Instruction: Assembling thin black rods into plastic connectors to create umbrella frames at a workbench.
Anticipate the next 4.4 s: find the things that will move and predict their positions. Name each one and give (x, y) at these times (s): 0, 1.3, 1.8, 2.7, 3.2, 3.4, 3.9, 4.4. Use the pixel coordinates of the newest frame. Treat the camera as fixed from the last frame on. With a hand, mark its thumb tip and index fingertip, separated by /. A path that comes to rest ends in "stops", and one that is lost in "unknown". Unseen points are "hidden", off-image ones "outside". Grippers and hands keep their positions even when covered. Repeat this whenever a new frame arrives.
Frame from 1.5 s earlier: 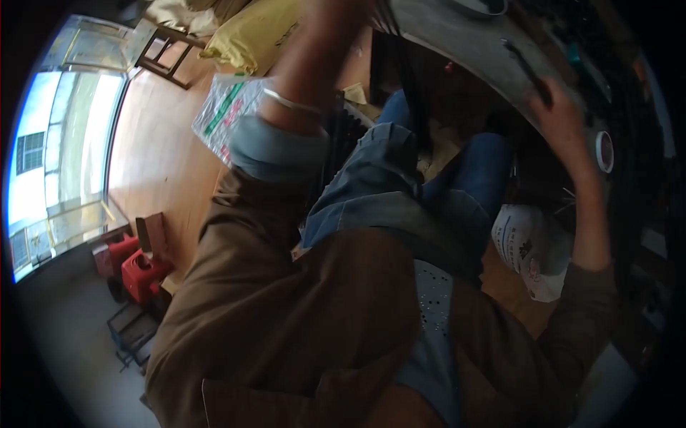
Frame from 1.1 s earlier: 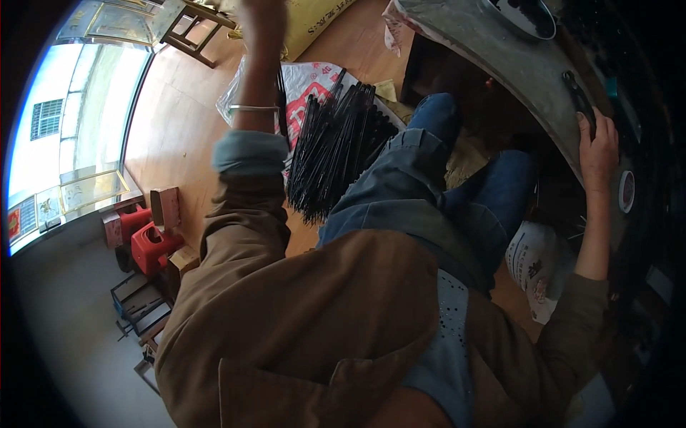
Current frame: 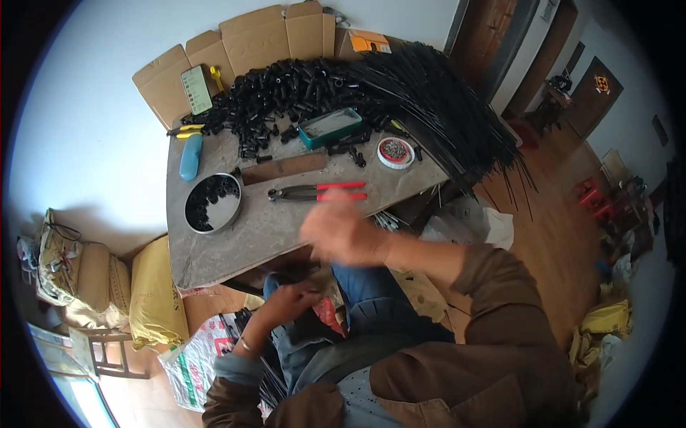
bundle of thin black rods: hidden (429, 75) outside (215, 94) (232, 129) (279, 103) (302, 120) (305, 122)
left hand: (313, 301)/(313, 293) (331, 329)/(329, 320) (344, 274)/(350, 265) (235, 64)/(247, 84) (212, 71)/(242, 87) (250, 69)/(268, 88) (289, 76)/(308, 90) (297, 69)/(318, 83)
right hand: (320, 248)/(310, 234) (439, 76)/(439, 75) (398, 7)/(411, 12) (244, 182)/(246, 187) (287, 221)/(282, 217) (332, 187)/(321, 197) (356, 206)/(347, 225) (373, 159)/(370, 172)

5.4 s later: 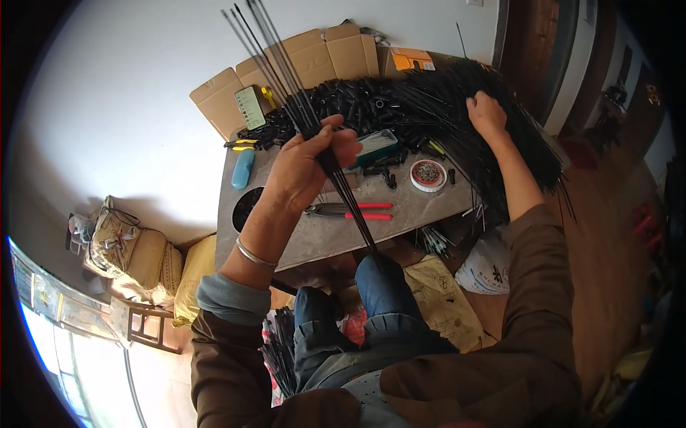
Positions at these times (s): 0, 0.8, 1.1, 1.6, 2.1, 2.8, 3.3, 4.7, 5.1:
red-handled pliers: (346, 211) (346, 211) (355, 206) (373, 206) stops
bundle of thin black rods: (319, 144) (303, 152) (284, 174) (270, 214) (318, 234) (295, 231) (293, 226) (300, 226) (300, 229)
left hand: (325, 125)/(339, 118) (302, 129)/(310, 118) (286, 148)/(301, 136) (278, 217)/(301, 197) (335, 253)/(347, 243) (294, 187)/(302, 178) (294, 191)/(305, 182) (302, 189)/(312, 182) (302, 191)/(312, 181)
right hand: (469, 100)/(477, 106) (355, 156)/(358, 152) (371, 217)/(369, 197) (298, 194)/(292, 187) (303, 178)/(287, 165) (321, 213)/(313, 206) (367, 142)/(368, 141) (315, 173)/(313, 167) (321, 178)/(314, 173)

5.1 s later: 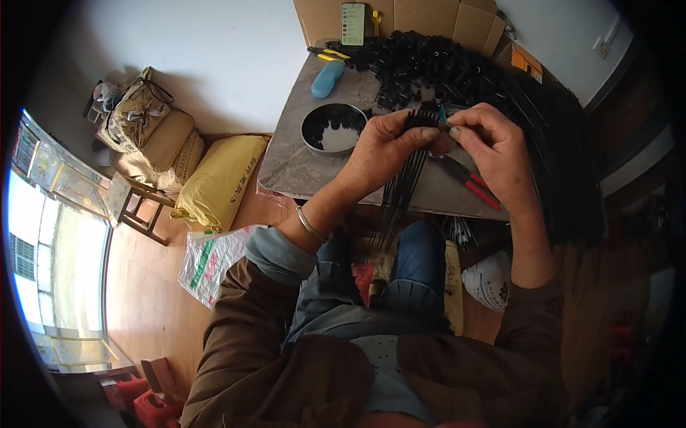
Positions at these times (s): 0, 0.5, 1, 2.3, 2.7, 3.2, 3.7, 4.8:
thin metal wire: (443, 124) (438, 118) (432, 114) (424, 110) hidden hidden hidden hidden
left hand: (432, 133)/(443, 128) (432, 135)/(443, 129) (430, 141)/(441, 127) (431, 142)/(436, 125) (433, 147)/(424, 133) (409, 211)/(416, 162) (406, 217)/(406, 158) unknown
right hand: (458, 131)/(455, 123) (463, 119)/(456, 114) (453, 119)/(446, 109) (433, 115)/(436, 109) (423, 119)/(425, 93) (414, 102)/(413, 96) (470, 116)/(471, 115) (449, 100)/(449, 99)

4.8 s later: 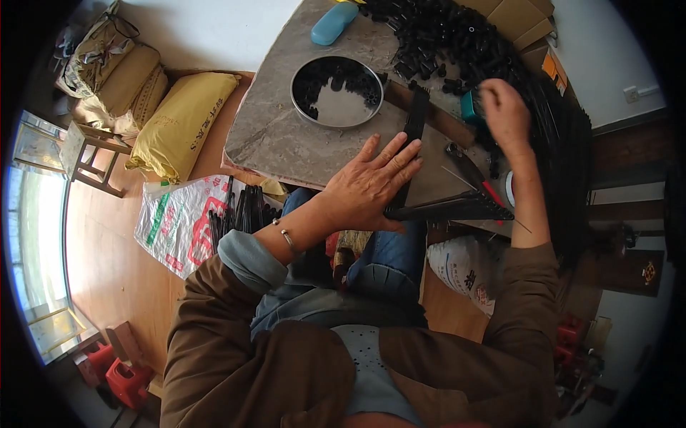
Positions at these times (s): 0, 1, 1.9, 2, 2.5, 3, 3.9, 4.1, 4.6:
thin metal wire: hidden (437, 103) (428, 91) (425, 89) (437, 104) (435, 103) (483, 97) hidden hidden
thin metal wire: hidden hidden hidden hidden hidden hidden hidden (488, 110) (467, 105)
right hand: (485, 91)/(484, 89) (447, 104)/(446, 100) (438, 95)/(435, 85) (435, 92)/(432, 81) (451, 105)/(449, 103) (445, 99)/(442, 97) (503, 94)/(504, 92) (495, 110)/(495, 108) (454, 102)/(452, 99)

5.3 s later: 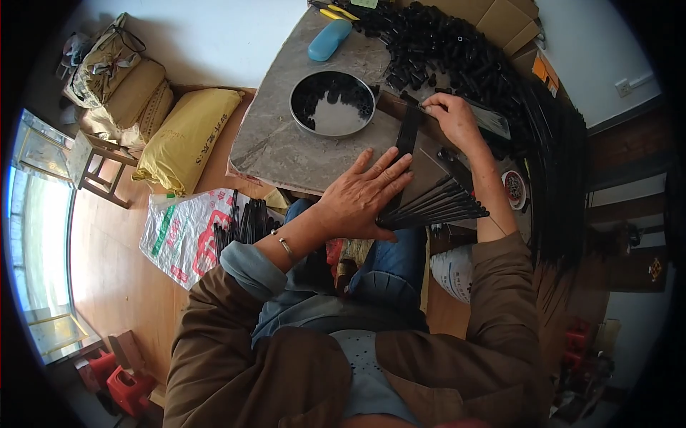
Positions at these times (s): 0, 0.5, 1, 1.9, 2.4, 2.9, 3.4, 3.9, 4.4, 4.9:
bundle of thin black rods: (392, 206) (392, 205) (393, 202) (396, 197) (342, 172) (353, 278) (423, 184) (347, 234) (404, 262) (382, 297)
thin metal wire: (463, 189) (466, 185) hidden hidden hidden hidden (491, 172) (349, 214) hidden hidden
thin metal wire: (420, 106) (417, 104) (414, 101) hidden hidden hidden (493, 162) (350, 209) (382, 219) (416, 230)
right hand: (430, 108)/(427, 105) (428, 106)/(430, 106) (424, 103)/(422, 98) (412, 139)/(401, 121) (365, 262)/(344, 256) (370, 291)/(363, 286) (354, 301)/(349, 276) (332, 290)/(329, 286) (398, 258)/(390, 248) (518, 261)/(488, 219)

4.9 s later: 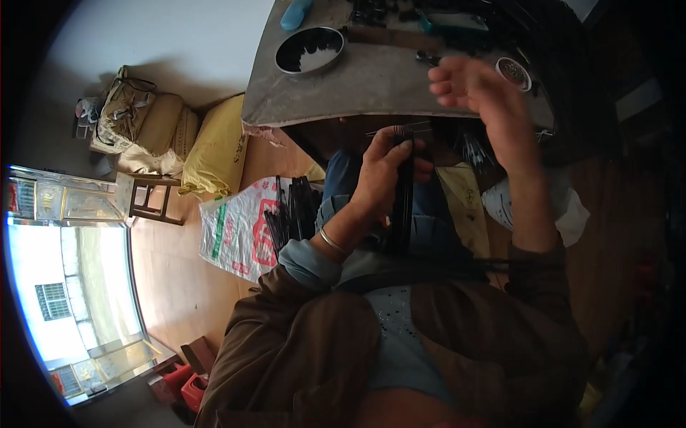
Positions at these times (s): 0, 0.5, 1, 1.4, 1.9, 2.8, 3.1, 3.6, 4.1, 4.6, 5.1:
bundle of thin black rods: (403, 203) (406, 202) (403, 196) (410, 173) (421, 167) (416, 184) (386, 192) (373, 206) (378, 201) stops
thin metal wire: hidden hidden hidden hidden hidden hidden hidden (382, 144) (391, 145) (391, 133) (388, 135)
thin metal wire: (413, 125) (419, 130) hidden hidden hidden hidden hidden (378, 134) (390, 135) (390, 124) (388, 125)
black plastic connector: hidden hidden hidden hidden hidden (366, 26) (337, 138) (316, 132) (336, 118) (331, 122) (327, 120)
left hand: (407, 145)/(410, 137) (406, 146)/(413, 133) (397, 153)/(403, 142) outside/(406, 7) outside (374, 40)/(371, 35) (364, 145)/(371, 142) (328, 117)/(344, 107) (354, 109)/(373, 102) (350, 114)/(360, 105) (348, 114)/(355, 107)
right hand: (487, 81)/(446, 66) (426, 128)/(428, 143) (401, 177)/(387, 166) (408, 150)/(392, 148) (418, 149)/(404, 147) (420, 149)/(406, 146) (388, 147)/(373, 152) (360, 162)/(355, 161) (361, 162)/(359, 165) (369, 152)/(364, 157) (365, 151)/(360, 158)

